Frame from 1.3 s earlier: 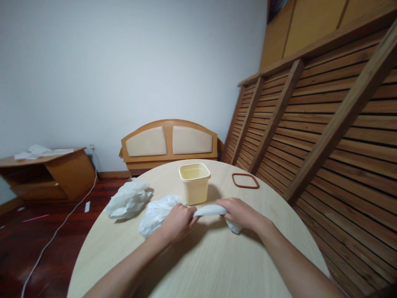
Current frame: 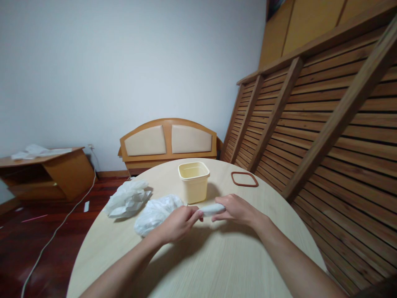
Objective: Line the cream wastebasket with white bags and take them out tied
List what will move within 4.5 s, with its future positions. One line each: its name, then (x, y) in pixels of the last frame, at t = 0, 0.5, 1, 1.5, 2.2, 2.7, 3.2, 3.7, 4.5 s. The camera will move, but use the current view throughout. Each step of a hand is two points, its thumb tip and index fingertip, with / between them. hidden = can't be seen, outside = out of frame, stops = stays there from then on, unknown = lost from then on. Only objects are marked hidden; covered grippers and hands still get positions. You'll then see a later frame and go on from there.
white plastic bag: (161, 214) (160, 213) (159, 213) (167, 216) (163, 214) (165, 213) (166, 212) (166, 213) (172, 213)
left hand: (203, 212)/(201, 224) (199, 203)/(201, 211) (201, 204)/(199, 209) (193, 194)/(193, 189) (193, 204)/(196, 194) (198, 219)/(201, 200) (194, 216)/(200, 200) (195, 213)/(198, 210) (199, 203)/(196, 197)
right hand: (211, 218)/(219, 213) (209, 209)/(208, 196) (202, 209)/(201, 202) (204, 208)/(197, 202) (209, 215)/(193, 212) (207, 216)/(201, 212) (202, 218)/(199, 211) (201, 215)/(202, 214) (199, 214)/(198, 207)

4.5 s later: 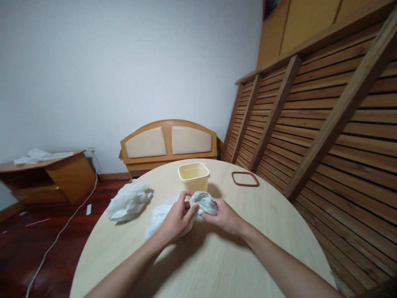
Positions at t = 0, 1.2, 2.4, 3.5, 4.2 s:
white plastic bag: (172, 215) (176, 217) (180, 220) (180, 225) (182, 228)
left hand: (199, 204)/(196, 199) (189, 206)/(190, 191) (189, 208)/(192, 203) (192, 202)/(195, 194) (196, 203)/(199, 205)
right hand: (200, 216)/(198, 208) (204, 211)/(194, 205) (204, 210)/(197, 204) (199, 214)/(197, 215) (200, 216)/(197, 218)

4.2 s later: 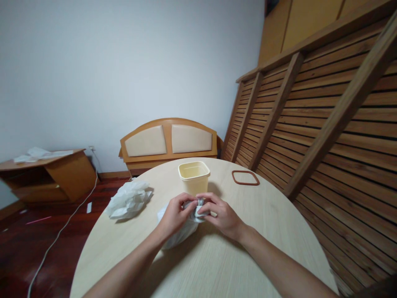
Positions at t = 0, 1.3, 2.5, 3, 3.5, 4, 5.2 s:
left hand: (197, 202)/(199, 204) (200, 206)/(200, 201) (198, 205)/(198, 201) (200, 210)/(201, 200) (199, 203)/(196, 192) (200, 199)/(199, 204) (194, 205)/(196, 202)
right hand: (201, 215)/(198, 217) (200, 202)/(202, 200) (200, 202)/(205, 198) (201, 204)/(200, 205) (201, 200)/(201, 198) (201, 205)/(199, 199) (201, 210)/(195, 196)

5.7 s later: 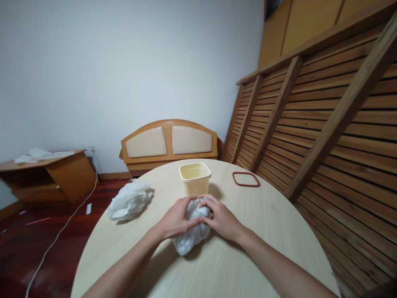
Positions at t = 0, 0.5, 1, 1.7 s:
white plastic bag: (192, 232) (202, 226) (205, 227) (202, 231)
left hand: (202, 221)/(199, 200) (205, 234)/(199, 203) (204, 247)/(202, 202) (207, 232)/(204, 201)
right hand: (200, 219)/(198, 209) (208, 212)/(209, 185) (213, 230)/(210, 184) (205, 255)/(190, 207)

